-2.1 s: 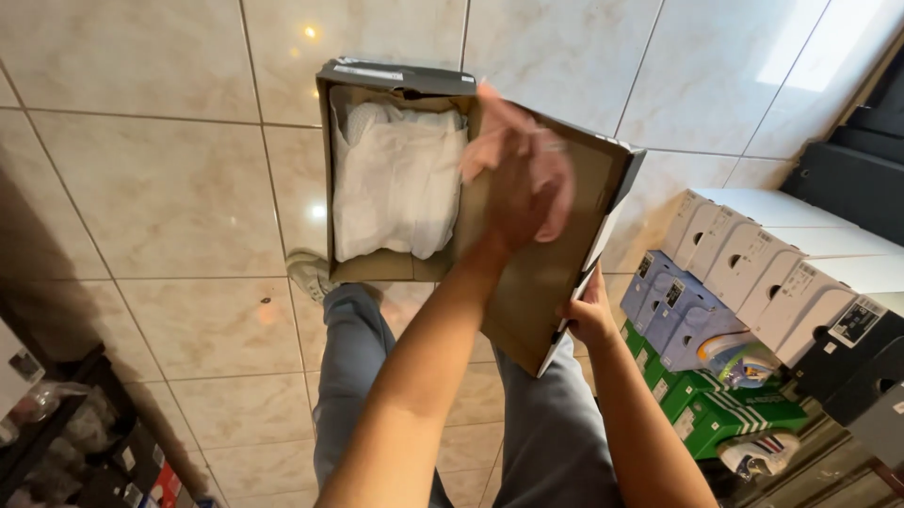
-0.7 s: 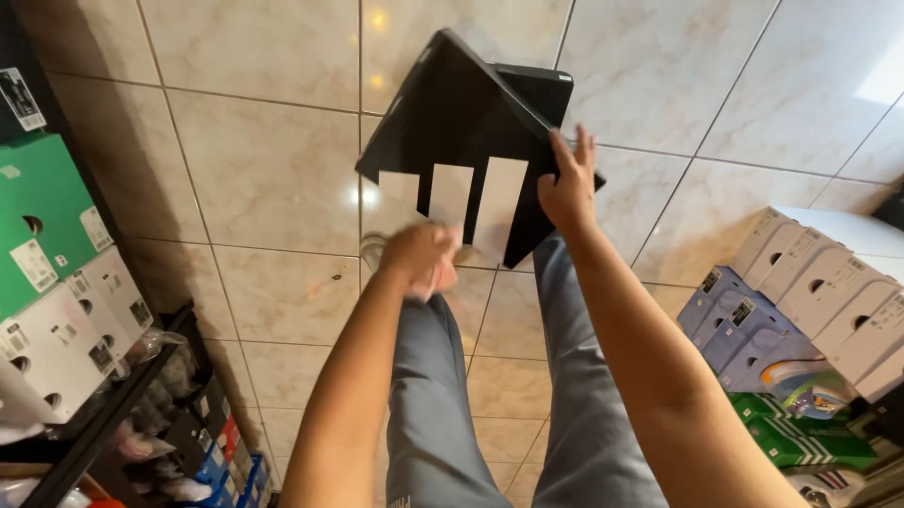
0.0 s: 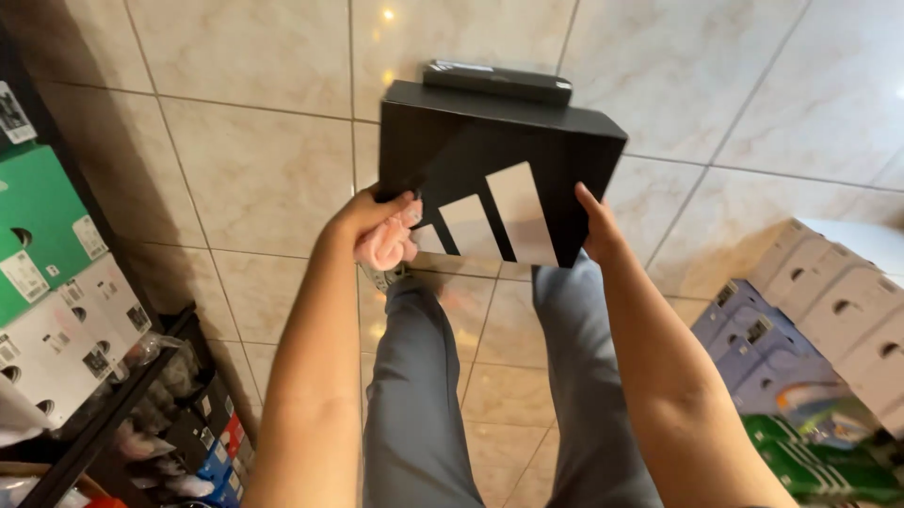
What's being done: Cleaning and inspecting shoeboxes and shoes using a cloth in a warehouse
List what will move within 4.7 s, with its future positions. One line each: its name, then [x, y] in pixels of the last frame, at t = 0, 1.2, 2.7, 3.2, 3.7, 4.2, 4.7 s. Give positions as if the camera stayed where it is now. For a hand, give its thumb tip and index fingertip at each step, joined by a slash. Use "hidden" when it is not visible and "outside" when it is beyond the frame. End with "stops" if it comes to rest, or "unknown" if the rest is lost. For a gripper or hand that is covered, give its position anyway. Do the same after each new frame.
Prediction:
pink cloth: [390, 240] outside outside outside outside outside outside
black Adidas shoebox: [494, 181] outside outside outside outside outside outside
left hand: [425, 205]/[400, 202] outside outside outside outside outside outside
right hand: [578, 192]/[579, 181] outside outside outside outside outside outside

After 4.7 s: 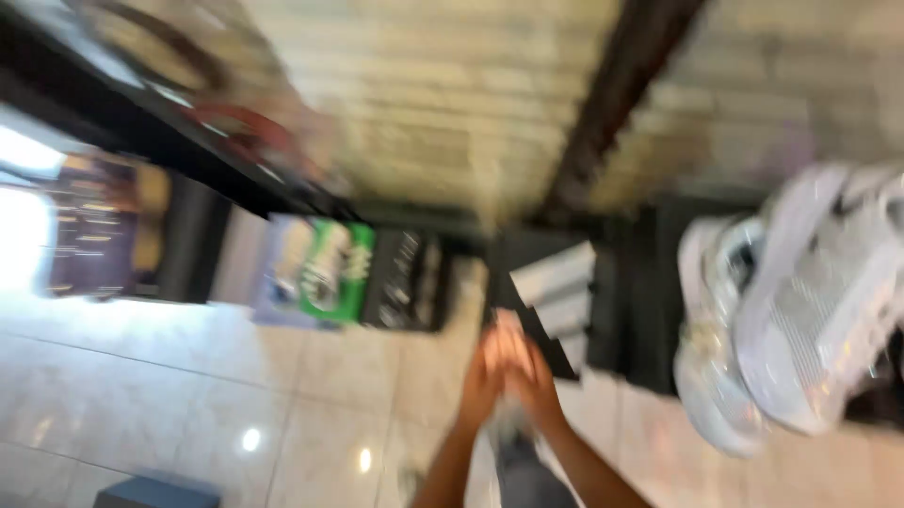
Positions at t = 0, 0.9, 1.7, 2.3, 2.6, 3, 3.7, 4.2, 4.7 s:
pink cloth: [506, 339] outside outside outside outside outside outside outside [235, 462]
black Adidas shoebox: [155, 495] [155, 495] [155, 495] outside [189, 502] [203, 491] [190, 489] [208, 493] [208, 501]
left hand: [500, 359]/[493, 334] outside outside outside outside outside outside outside outside
right hand: [510, 365]/[520, 338] outside outside outside outside outside outside outside [225, 466]/[236, 468]

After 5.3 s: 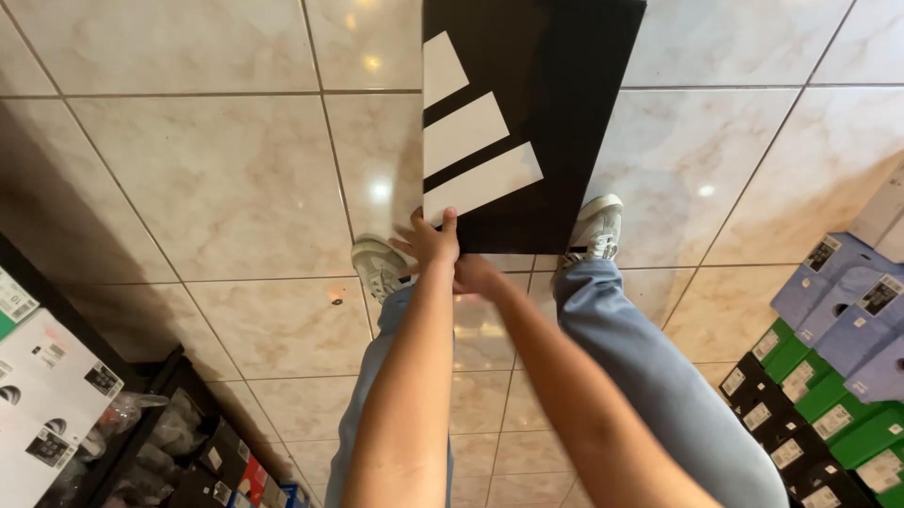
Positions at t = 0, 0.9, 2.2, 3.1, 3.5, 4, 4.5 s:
pink cloth: [463, 286] [531, 149] [489, 278] [620, 236] [652, 109] [661, 123] [641, 257]
black Adidas shoebox: [520, 120] [518, 138] [491, 149] [574, 164] [576, 145] [559, 146] [550, 138]
left hand: [446, 211]/[420, 214] [450, 213]/[424, 210] [429, 231]/[408, 224] [611, 260]/[592, 209] [668, 126]/[656, 83] [675, 153]/[675, 105] [649, 288]/[668, 250]
right hand: [451, 273]/[452, 276] [520, 177]/[531, 135] [514, 301]/[497, 268] [704, 264]/[734, 222] [696, 282]/[722, 232] [697, 283]/[721, 219] [701, 287]/[725, 225]

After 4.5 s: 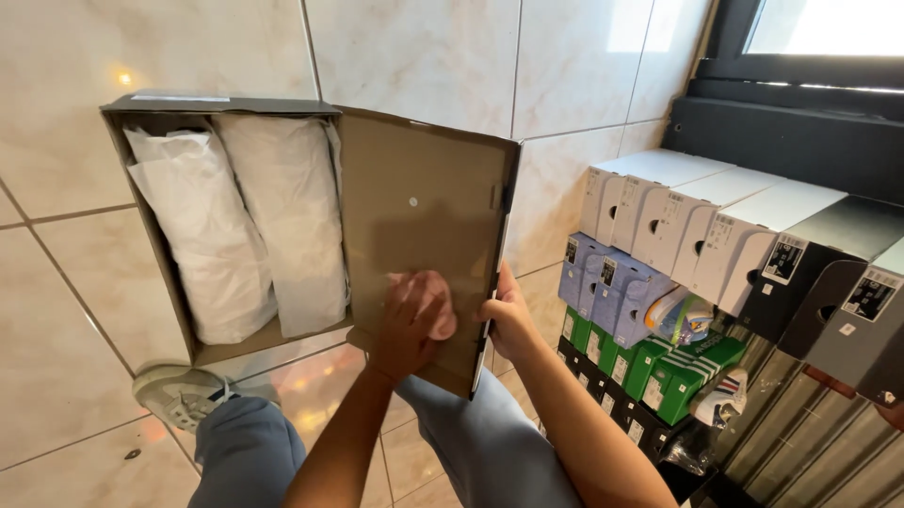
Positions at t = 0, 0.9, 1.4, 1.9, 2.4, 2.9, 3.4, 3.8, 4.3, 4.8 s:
pink cloth: [431, 303] [377, 247] [165, 405] [213, 332] [297, 376] [251, 413] outside hidden hidden outside
black Adidas shoebox: [311, 226] [281, 239] [231, 229] [250, 216] [259, 230] [258, 261] outside outside outside outside
left hand: [445, 327]/[449, 292] [361, 231]/[378, 237] [144, 374]/[154, 381] [198, 290]/[151, 267] [252, 347]/[254, 357] [199, 365]/[211, 373] outside unknown
right hand: [478, 316]/[479, 262] [422, 332]/[438, 267] [297, 307]/[302, 267] [326, 266]/[361, 216] [241, 154]/[268, 99] [311, 226]/[327, 175] [592, 496]/[575, 418] outside outside outside

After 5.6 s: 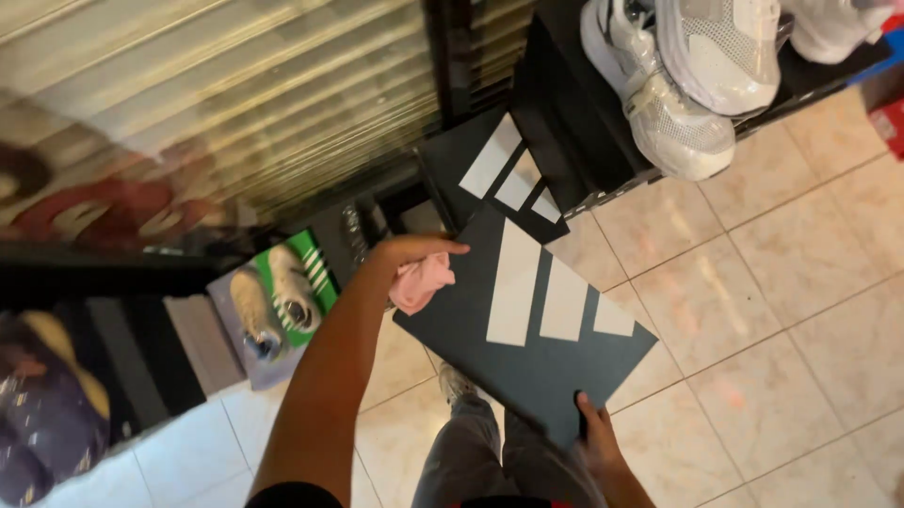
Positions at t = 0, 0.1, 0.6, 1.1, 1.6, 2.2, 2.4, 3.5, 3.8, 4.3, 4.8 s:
pink cloth: [421, 281] [432, 238] [446, 156] [459, 252] [443, 281] [363, 271] [325, 230] [339, 140] [214, 221] [258, 343] [210, 436]
black Adidas shoebox: [530, 322] [522, 277] [499, 194] [494, 165] stops
black plastic-wrapped shoe: [356, 233] [356, 233] [356, 233] [356, 233] [356, 233] [357, 258] [334, 308] [320, 271] [295, 234] [202, 280] [105, 407]
left hand: [468, 245]/[444, 256] [477, 203]/[456, 206] [442, 131]/[432, 120] [452, 208]/[436, 205] [431, 285]/[426, 284] [369, 289]/[350, 275] [342, 335]/[323, 297] [296, 369]/[270, 281] [305, 324]/[265, 266] [280, 359]/[206, 352] [142, 478]/[128, 431]
right hand: [581, 420]/[583, 387] [569, 359]/[570, 352] [515, 299]/[523, 296] [512, 244]/[508, 253] [435, 293]/[440, 280] [363, 281]/[374, 245] [322, 264]/[321, 221] [338, 242]/[328, 211] [229, 255]/[182, 193] [277, 355]/[228, 319] [219, 463]/[207, 425]

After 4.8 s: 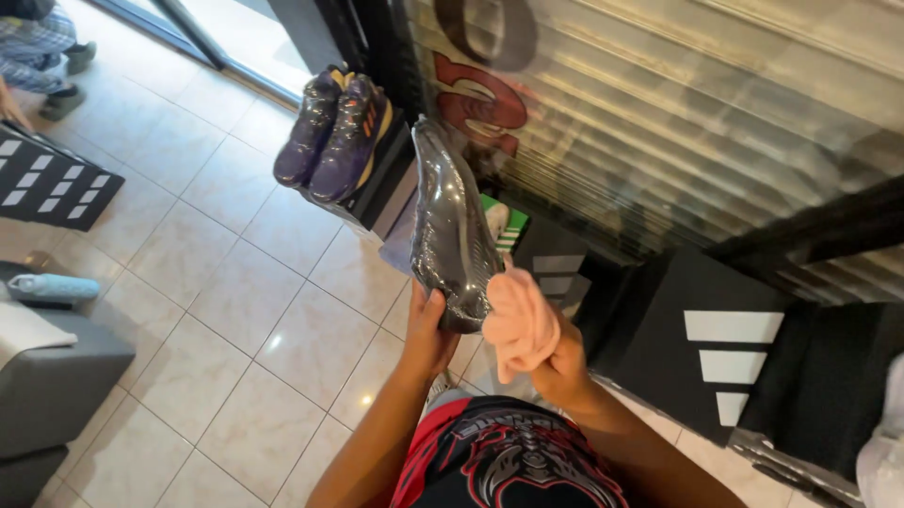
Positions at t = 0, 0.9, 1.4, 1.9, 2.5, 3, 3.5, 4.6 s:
pink cloth: [518, 323] [594, 266] [583, 291] [597, 196] [572, 284] [590, 291] [561, 299] [564, 318]
black plastic-wrapped shoe: [452, 233] [516, 250] [522, 256] [502, 262] [490, 214] [492, 232] [484, 289] [492, 281]
left hand: [441, 289]/[437, 251] [485, 320]/[472, 244] [477, 323]/[472, 241] [473, 331]/[454, 249] [498, 315]/[447, 234] [506, 335]/[461, 246] [438, 296]/[474, 271] [471, 267]/[500, 256]
right hand: [511, 341]/[519, 316] [570, 284]/[579, 261] [589, 261]/[588, 229] [587, 247]/[572, 237] [558, 310]/[568, 276] [581, 287]/[541, 273] [555, 336]/[548, 318] [546, 341]/[541, 327]

